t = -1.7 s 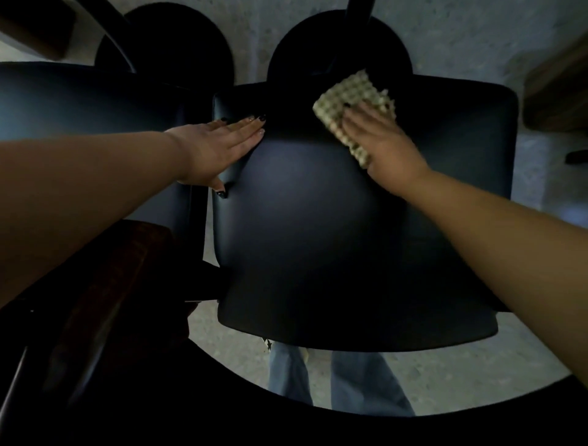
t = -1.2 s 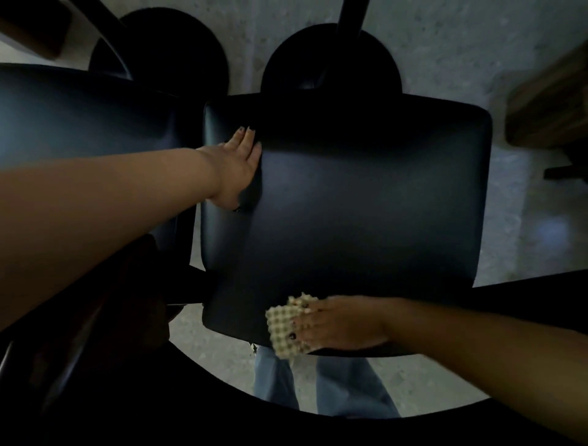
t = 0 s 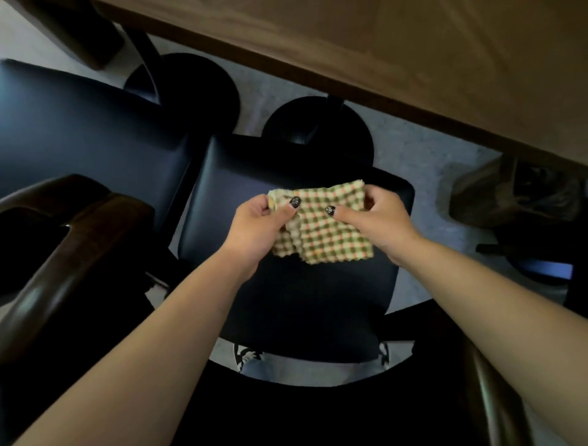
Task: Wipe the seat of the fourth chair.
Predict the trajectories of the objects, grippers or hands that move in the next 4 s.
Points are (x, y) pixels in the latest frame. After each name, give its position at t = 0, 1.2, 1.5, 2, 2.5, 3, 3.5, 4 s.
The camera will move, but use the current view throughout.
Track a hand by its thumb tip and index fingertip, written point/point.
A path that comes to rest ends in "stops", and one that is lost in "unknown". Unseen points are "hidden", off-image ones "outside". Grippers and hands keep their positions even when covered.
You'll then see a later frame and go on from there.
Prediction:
green and beige checkered cloth: (322, 223) (377, 208) (370, 233) (361, 341) (329, 328) (218, 328) (269, 289) (251, 295)
left hand: (292, 204)/(294, 203) (334, 302)/(311, 264) (313, 306)/(298, 266) (282, 337)/(238, 302) (242, 353)/(254, 344) (244, 352)/(259, 333) (261, 309)/(241, 341) (266, 309)/(237, 341)
right hand: (331, 205)/(339, 195) (393, 216)/(382, 198) (390, 244)/(372, 227) (367, 328)/(349, 346) (326, 317)/(320, 323) (219, 316)/(205, 318) (272, 282)/(260, 278) (269, 291)/(243, 283)

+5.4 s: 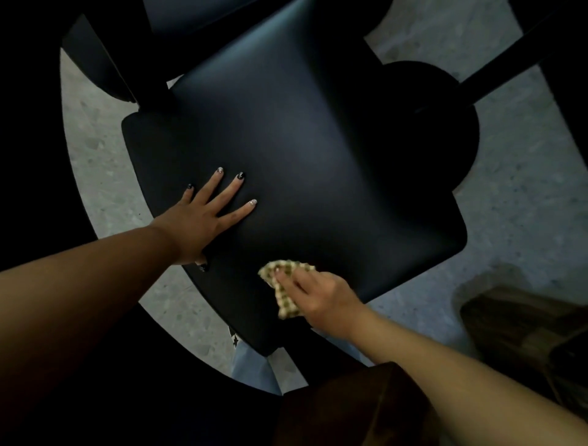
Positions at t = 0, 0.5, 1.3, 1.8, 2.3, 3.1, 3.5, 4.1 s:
green and beige checkered cloth: (286, 284) (396, 162) (296, 112) (339, 22) (320, 68) (290, 191) hidden hidden
left hand: (203, 269)/(252, 193) (203, 267)/(252, 193) (206, 262)/(247, 191) (205, 262)/(248, 192) (205, 260)/(247, 190) (210, 179)/(220, 169) unknown
right hand: (300, 297)/(284, 271) (385, 189)/(401, 160) (297, 141)/(308, 105) (335, 40)/(350, 25) (330, 95)/(331, 55) (289, 197)/(289, 186) unknown

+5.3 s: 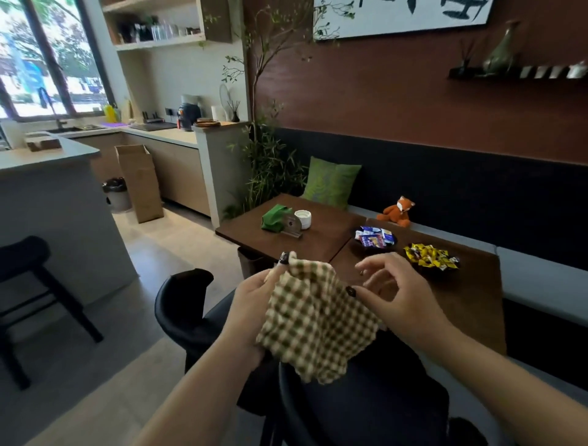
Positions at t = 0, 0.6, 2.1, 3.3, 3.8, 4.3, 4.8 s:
green and beige checkered cloth: (315, 317) (251, 239) (187, 210) (204, 221) (204, 222) (208, 218) (214, 232)
left hand: (289, 262)/(305, 282) (248, 206)/(257, 210) (198, 168)/(208, 179) (203, 166)/(207, 174) (201, 167)/(210, 171) (195, 183)/(208, 188) (202, 247)/(220, 222)
right hand: (348, 288)/(355, 270) (259, 202)/(265, 201) (211, 194)/(208, 184) (215, 201)/(233, 194) (210, 225)/(223, 215) (200, 240)/(208, 230) (221, 199)/(210, 193)

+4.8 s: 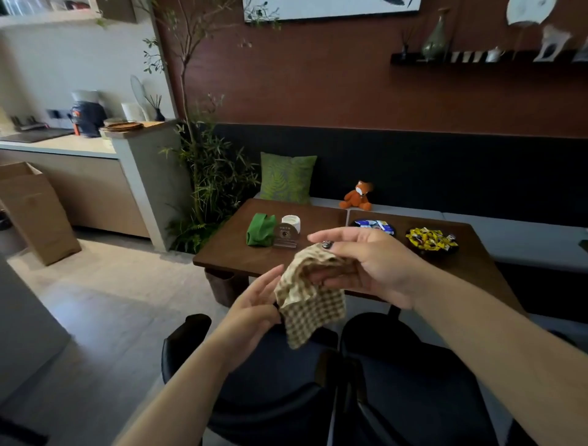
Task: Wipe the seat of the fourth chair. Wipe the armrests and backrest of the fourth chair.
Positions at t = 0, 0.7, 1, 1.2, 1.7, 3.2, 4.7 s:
green and beige checkered cloth: (310, 294) (312, 277) (305, 295) (300, 311) (358, 327) (312, 365) (329, 345)
left hand: (286, 316)/(288, 271) (288, 249)/(306, 230) (284, 268)/(295, 263) (284, 279)/(296, 279) (297, 370)/(298, 356) (299, 384)/(296, 395) (292, 387)/(295, 382)
right hand: (325, 250)/(306, 243) (330, 298)/(340, 259) (319, 291)/(324, 251) (311, 310)/(310, 298) (357, 339)/(359, 328) (297, 365)/(311, 377) (307, 365)/(312, 361)

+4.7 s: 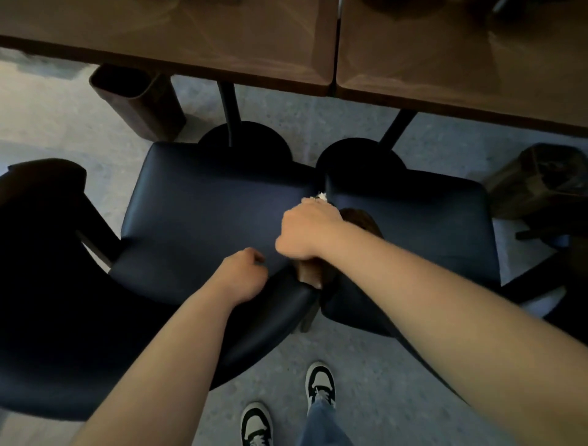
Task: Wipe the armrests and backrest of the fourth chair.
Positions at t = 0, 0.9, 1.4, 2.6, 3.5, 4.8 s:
green and beige checkered cloth: (319, 199) (301, 261) (287, 281) outside outside (80, 162)
left hand: (258, 268)/(261, 255) (208, 363)/(220, 308) (186, 349)/(176, 354) outside outside (35, 164)/(54, 168)
right hand: (281, 238)/(288, 224) (289, 291)/(280, 271) (297, 288)/(291, 269) outside outside (80, 149)/(74, 169)

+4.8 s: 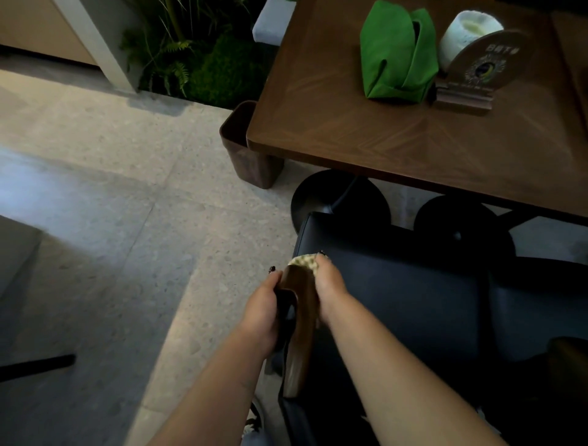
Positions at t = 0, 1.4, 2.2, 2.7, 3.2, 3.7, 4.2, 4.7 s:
green and beige checkered cloth: (306, 263) (326, 275) (273, 340) outside outside outside outside outside
left hand: (280, 272)/(304, 281) (267, 300)/(289, 301) (282, 380)/(308, 377) outside/(292, 429) outside/(274, 445) outside outside outside
right hand: (311, 253)/(294, 268) (314, 272)/(296, 282) (265, 365)/(264, 348) outside outside outside outside outside

